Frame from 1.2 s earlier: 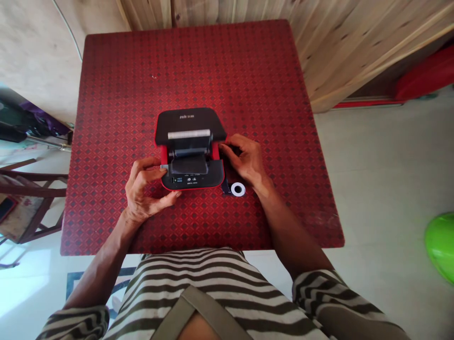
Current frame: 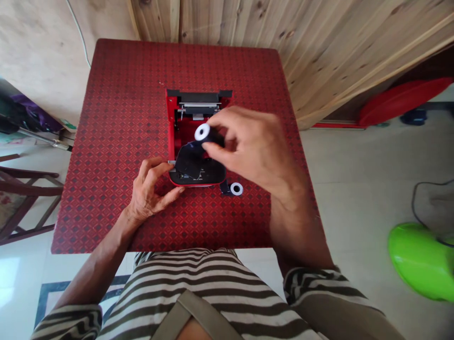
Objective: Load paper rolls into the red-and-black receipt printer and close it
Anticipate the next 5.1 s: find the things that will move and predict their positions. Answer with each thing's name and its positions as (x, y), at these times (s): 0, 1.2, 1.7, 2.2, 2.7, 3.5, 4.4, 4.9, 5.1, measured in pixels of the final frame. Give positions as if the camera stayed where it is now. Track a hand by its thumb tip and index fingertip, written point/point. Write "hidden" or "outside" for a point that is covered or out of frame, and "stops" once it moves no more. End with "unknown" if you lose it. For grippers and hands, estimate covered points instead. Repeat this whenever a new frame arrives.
hinged lid of the red-and-black receipt printer: (200, 102) (200, 102) (200, 102) (200, 102) (200, 102) (205, 121) (197, 134) (198, 101) (198, 101)
black paper roll with white end: (209, 135) (243, 137) stops
dark blue-black paper roll with white end: (233, 189) (233, 188) (205, 159) (190, 147) (192, 149) (188, 146) stops
left hand: (183, 187)/(173, 165) (182, 187)/(172, 164) (181, 189)/(174, 165) (184, 189)/(175, 165) (182, 191)/(173, 165) (201, 146)/(201, 116) (194, 192)/(198, 151) (183, 193)/(178, 169) (182, 188)/(176, 167)
right hand: (206, 144)/(204, 137) (227, 196)/(230, 185) (195, 169)/(188, 148) (193, 147)/(182, 142) (192, 145)/(183, 149) (204, 167)/(196, 173) (198, 166)/(199, 171) (222, 175)/(225, 163) (214, 187)/(222, 155)

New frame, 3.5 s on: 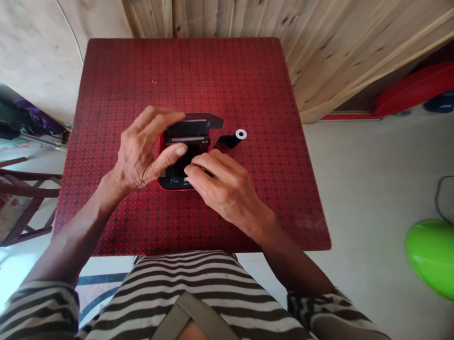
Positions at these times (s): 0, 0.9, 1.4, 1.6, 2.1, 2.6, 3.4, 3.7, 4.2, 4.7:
hinged lid of the red-and-black receipt printer: (192, 124) (185, 137) (185, 103) stops
dark blue-black paper roll with white end: (188, 156) (188, 156) (188, 156) (188, 156) (188, 156) (188, 156) (188, 156) (188, 156) (177, 147) (235, 197)
left hand: (184, 152)/(187, 119) (184, 198)/(187, 154) (174, 197)/(167, 174) (174, 192)/(165, 172) (174, 191)/(163, 173) (175, 189)/(162, 169) stops
right hand: (193, 172)/(186, 177) (186, 171)/(190, 175) (213, 179)/(216, 166) (204, 191)/(214, 157) (191, 191)/(209, 154) (191, 193)/(211, 154) (238, 151)/(230, 147) (183, 143)/(178, 148) (182, 146)/(177, 144) (227, 202)/(235, 192)

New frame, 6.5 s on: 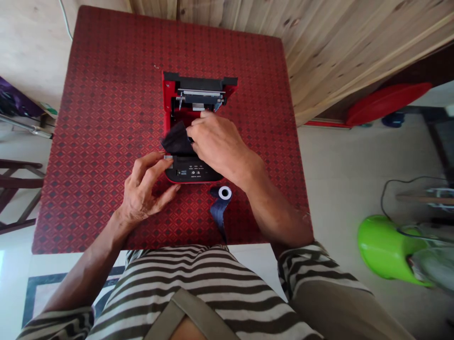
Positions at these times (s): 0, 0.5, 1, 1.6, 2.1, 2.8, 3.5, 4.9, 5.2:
hinged lid of the red-and-black receipt printer: (200, 90) (200, 90) (200, 90) (199, 87) (199, 106) (195, 126) (193, 127) (193, 127) (199, 87)
left hand: (178, 185)/(171, 159) (178, 185)/(172, 160) (153, 134)/(137, 84) (193, 94)/(188, 66) (190, 118)/(188, 94) (177, 182)/(189, 149) (163, 178)/(164, 153) (181, 191)/(170, 158) (181, 188)/(168, 159)
right hand: (191, 135)/(188, 144) (198, 136)/(182, 139) (180, 184)/(175, 170) (189, 157)/(183, 162) (178, 166)/(172, 169) (181, 170)/(176, 170) (232, 140)/(223, 147) (214, 149)/(212, 157) (212, 150)/(208, 155)

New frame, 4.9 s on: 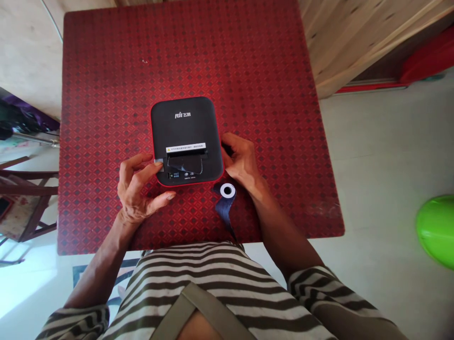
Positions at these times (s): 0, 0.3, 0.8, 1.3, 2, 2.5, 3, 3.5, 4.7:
hinged lid of the red-and-black receipt printer: (184, 125) (180, 81) (177, 83) stops
black paper roll with white end: (182, 140) (182, 140) (182, 140) (183, 140) (239, 112) stops
dark blue-black paper roll with white end: (226, 191) (226, 191) (226, 191) (226, 191) (226, 191) (226, 191) (185, 144) (180, 139) (182, 140)
right hand: (211, 145)/(211, 153) (210, 146)/(208, 151) (177, 138)/(173, 143) (175, 147)/(173, 144) (230, 117)/(239, 108) (229, 199)/(215, 185) (181, 151)/(170, 140) (178, 135)/(175, 140) (182, 159)/(175, 168)

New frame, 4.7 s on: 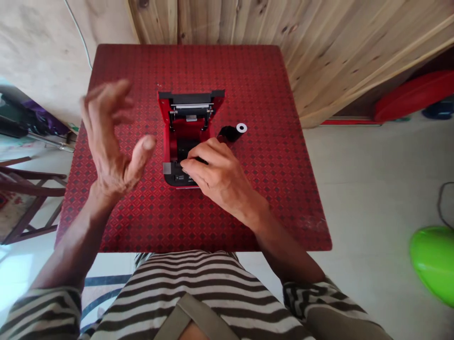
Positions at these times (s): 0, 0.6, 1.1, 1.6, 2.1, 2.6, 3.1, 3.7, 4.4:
hinged lid of the red-and-black receipt printer: (192, 103) (193, 131) (191, 135) (191, 136) (191, 136) (191, 136) (191, 136) (191, 101) (190, 103)
right hand: (188, 164)/(181, 171) (192, 173)/(186, 173) (193, 170)/(185, 172) (197, 168)/(188, 162) (229, 168)/(222, 156) (226, 182)/(210, 150) (226, 179)/(210, 148) (225, 178)/(210, 150) (185, 142)/(180, 147)

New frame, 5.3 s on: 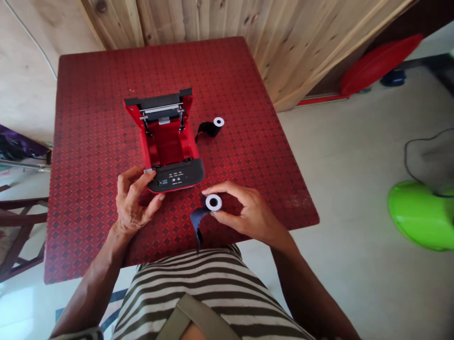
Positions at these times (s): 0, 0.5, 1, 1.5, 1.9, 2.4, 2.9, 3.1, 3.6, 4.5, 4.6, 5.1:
hinged lid of the red-and-black receipt printer: (160, 107) (160, 107) (160, 107) (160, 107) (160, 107) (160, 107) (160, 107) (160, 107) (160, 107) (162, 107) (161, 107) (164, 123)
black paper roll with white end: (215, 126) (215, 126) (216, 128) (199, 172) (169, 152) stops
dark blue-black paper roll with white end: (211, 202) (201, 199) (201, 199) (201, 199) (201, 199) (201, 199) (201, 199) (201, 199) (201, 199) hidden hidden hidden
left hand: (164, 193)/(154, 171) (165, 194)/(154, 172) (165, 194)/(155, 172) (165, 195)/(155, 172) (166, 196)/(156, 173) (166, 196)/(157, 172) (165, 196)/(156, 173) (162, 196)/(153, 172) (138, 132)/(117, 90) (152, 123)/(146, 92) (148, 120)/(146, 90) (138, 138)/(159, 120)
right hand: (213, 207)/(206, 195) (222, 178)/(222, 160) (210, 133)/(213, 126) (202, 184)/(184, 169) (180, 150)/(168, 154) (178, 147)/(170, 152) (178, 152)/(152, 150) (173, 180)/(151, 167) (167, 173)/(164, 177) (172, 170)/(164, 179) (171, 170)/(164, 179) (172, 177)/(165, 184)

